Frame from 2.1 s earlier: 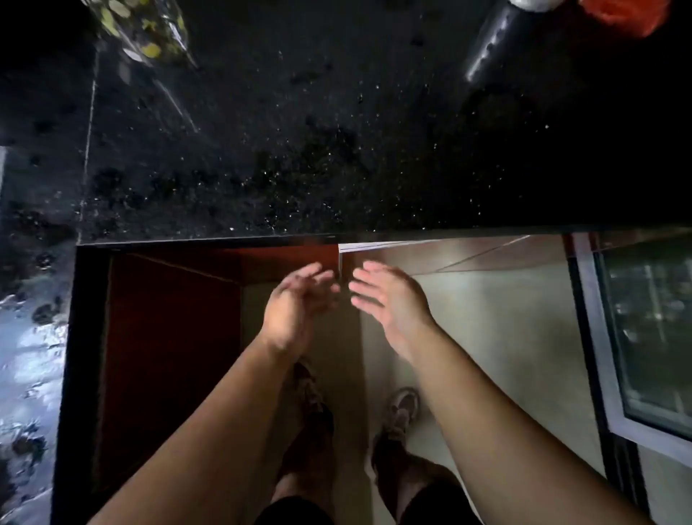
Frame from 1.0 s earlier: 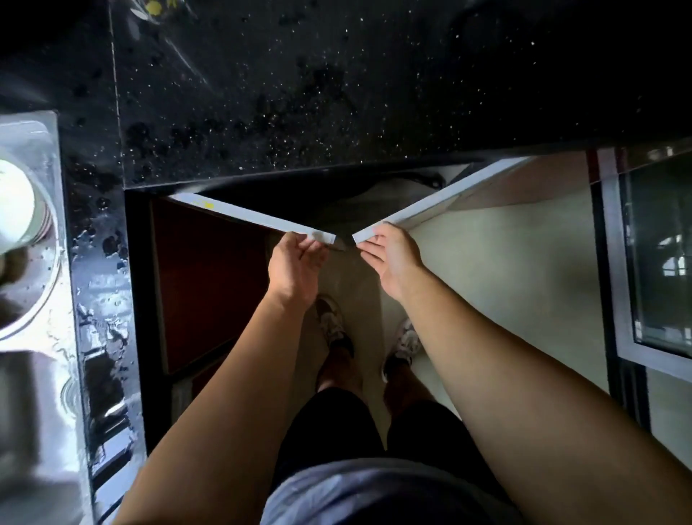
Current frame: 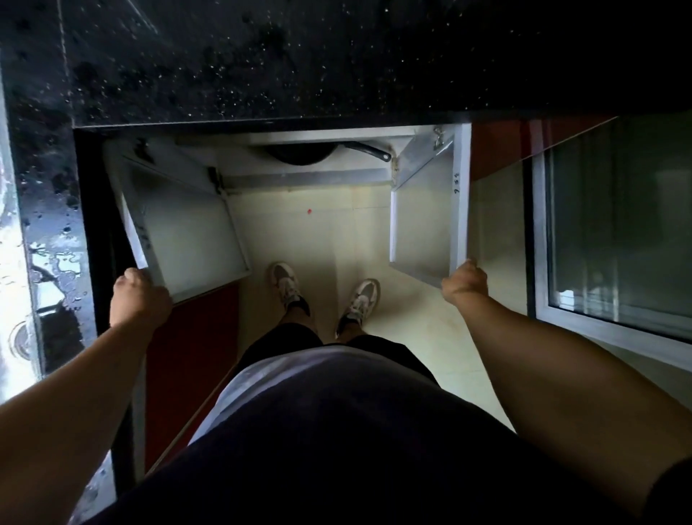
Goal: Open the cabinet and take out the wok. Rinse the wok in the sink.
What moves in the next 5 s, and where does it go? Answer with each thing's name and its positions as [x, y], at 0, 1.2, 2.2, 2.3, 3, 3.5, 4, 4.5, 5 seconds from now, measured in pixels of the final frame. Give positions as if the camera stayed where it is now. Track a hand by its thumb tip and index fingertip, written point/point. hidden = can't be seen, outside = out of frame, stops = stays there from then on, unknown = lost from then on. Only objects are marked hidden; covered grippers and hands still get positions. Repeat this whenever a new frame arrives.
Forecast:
red cabinet door with silver edge: [430, 206] [78, 268] stops
black long-handled wok: [303, 152] [303, 152] [308, 165] [307, 171] [273, 201] [305, 399] hidden hidden outside
left hand: [153, 296]/[142, 293] [293, 222]/[291, 213] [282, 164]/[277, 154] [280, 176]/[276, 168] [260, 259]/[243, 246] [261, 320]/[247, 300] [26, 421]/outside outside outside
right hand: [446, 279]/[466, 268] [361, 208]/[368, 197] [357, 167]/[365, 165] [359, 181]/[367, 179] [385, 268]/[400, 265] [448, 275]/[460, 272] [223, 212]/[226, 194] outside outside

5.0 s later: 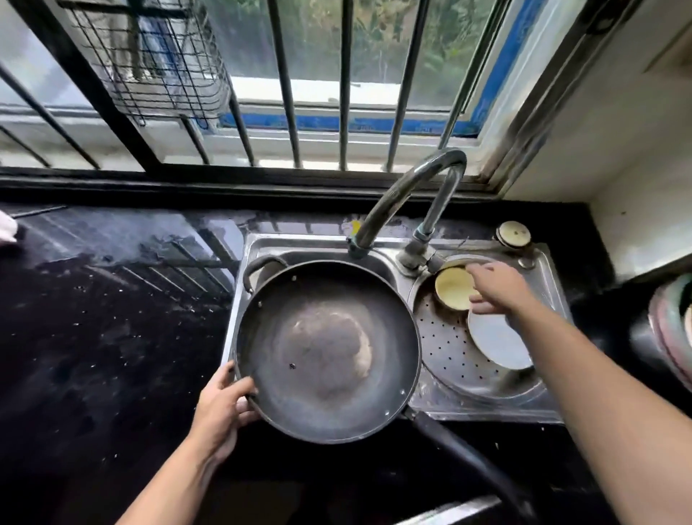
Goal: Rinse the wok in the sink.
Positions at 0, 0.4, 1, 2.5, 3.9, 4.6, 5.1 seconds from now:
black long-handled wok: [327, 351] [325, 347] [324, 341] [336, 315] [337, 300] [336, 300] [348, 301]
left hand: [256, 396]/[261, 368] [258, 391]/[258, 361] [259, 390]/[260, 359] [318, 337]/[330, 307] [321, 362]/[321, 359] [339, 370]/[339, 359] [302, 338]/[306, 319]
right hand: [468, 269]/[466, 281] [452, 240]/[454, 251] [461, 251]/[459, 261] [388, 393]/[406, 427] [388, 384]/[412, 413] [385, 381]/[406, 410] [402, 378]/[420, 413]

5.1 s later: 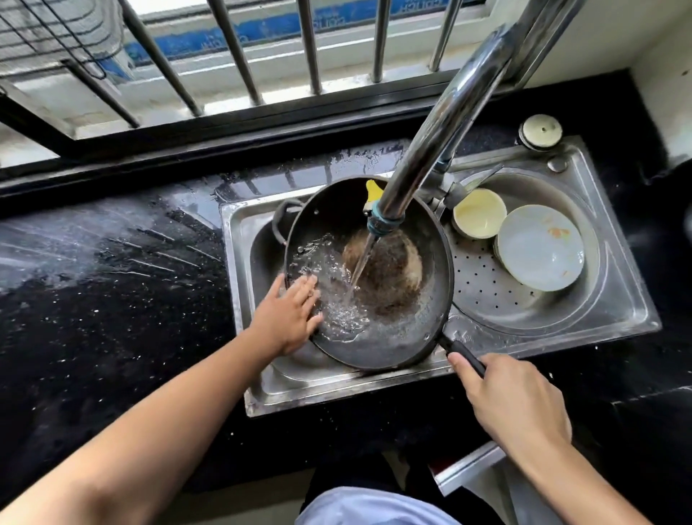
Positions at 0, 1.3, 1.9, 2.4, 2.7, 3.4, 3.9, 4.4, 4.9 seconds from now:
black long-handled wok: [369, 273] [350, 314] [328, 314] [314, 268] [313, 238] [313, 233] [336, 252] [321, 251] [310, 264]
left hand: [321, 315]/[318, 289] [327, 317]/[317, 311] [356, 405]/[321, 399] [357, 364]/[347, 344] [363, 331]/[352, 302] [374, 328]/[375, 291] [402, 345]/[390, 309] [370, 348]/[379, 319] [303, 363]/[278, 358]
right hand: [454, 349]/[479, 379] [425, 392]/[475, 433] [407, 409]/[447, 436] [398, 365]/[419, 388] [392, 340]/[413, 357] [396, 329]/[417, 344] [411, 350]/[431, 367] [397, 345]/[423, 374] [394, 354]/[426, 378]

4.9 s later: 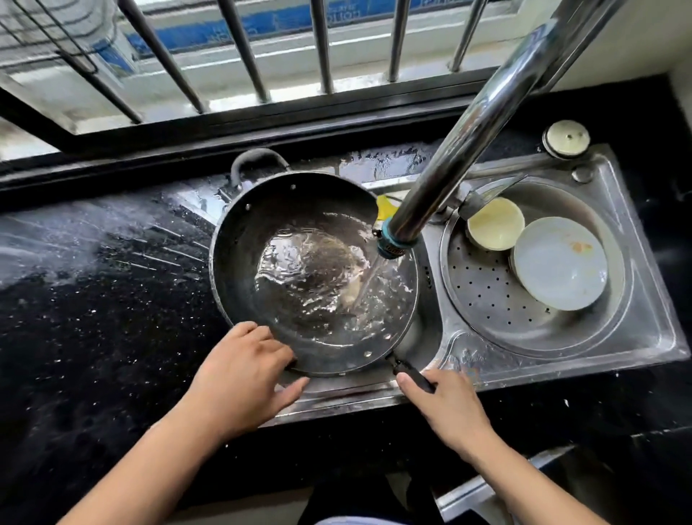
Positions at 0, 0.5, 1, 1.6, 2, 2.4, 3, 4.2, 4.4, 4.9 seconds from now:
black long-handled wok: [314, 274] [343, 287] [363, 290] [394, 295] [397, 300] [387, 321] [402, 314] [386, 308] [379, 302] [370, 330]
left hand: [303, 380]/[277, 373] [337, 363]/[312, 353] [401, 334]/[364, 220] [367, 233]/[368, 178] [359, 206]/[366, 173] [350, 213]/[362, 202] [326, 259]/[332, 251] [302, 340]/[317, 331] [316, 353]/[327, 341] [298, 359]/[316, 352]
right hand: [399, 375]/[432, 402] [406, 410]/[446, 424] [428, 413]/[460, 424] [442, 432]/[478, 443] [439, 471]/[472, 476] [436, 500]/[470, 504] [453, 513]/[479, 505] unknown

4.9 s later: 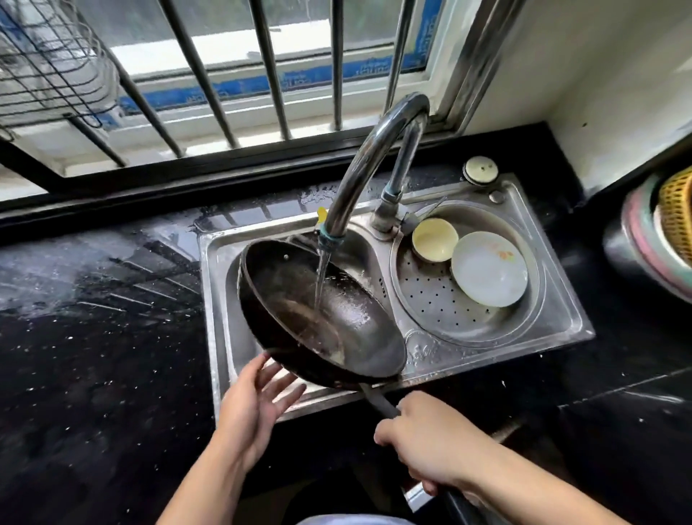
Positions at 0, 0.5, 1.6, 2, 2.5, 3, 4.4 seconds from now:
black long-handled wok: [321, 314] [303, 314] [306, 292] [307, 293] [316, 295] [341, 320] [156, 474]
left hand: [267, 358]/[283, 351] [361, 337]/[382, 319] [459, 233]/[445, 204] [451, 238]/[443, 216] [455, 236]/[446, 200] [401, 384]/[415, 352] outside
right hand: [380, 435]/[394, 436] [411, 413]/[412, 401] [424, 375]/[411, 356] [420, 378]/[418, 372] [422, 379]/[427, 373] [446, 401]/[457, 392] outside

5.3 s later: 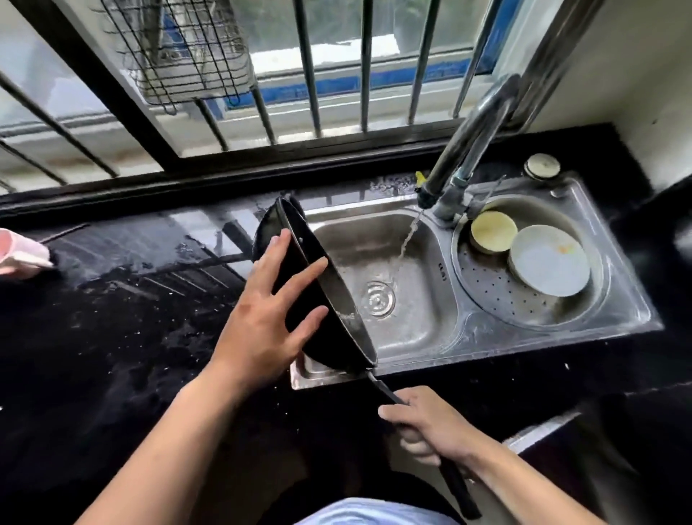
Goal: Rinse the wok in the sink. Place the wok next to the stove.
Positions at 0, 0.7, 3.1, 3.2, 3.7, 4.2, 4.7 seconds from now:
black long-handled wok: [316, 290] [356, 265] hidden hidden outside outside outside
left hand: [323, 306]/[322, 260] [397, 268]/[406, 221] unknown
right hand: [378, 410]/[407, 408] [364, 420]/[395, 422] unknown

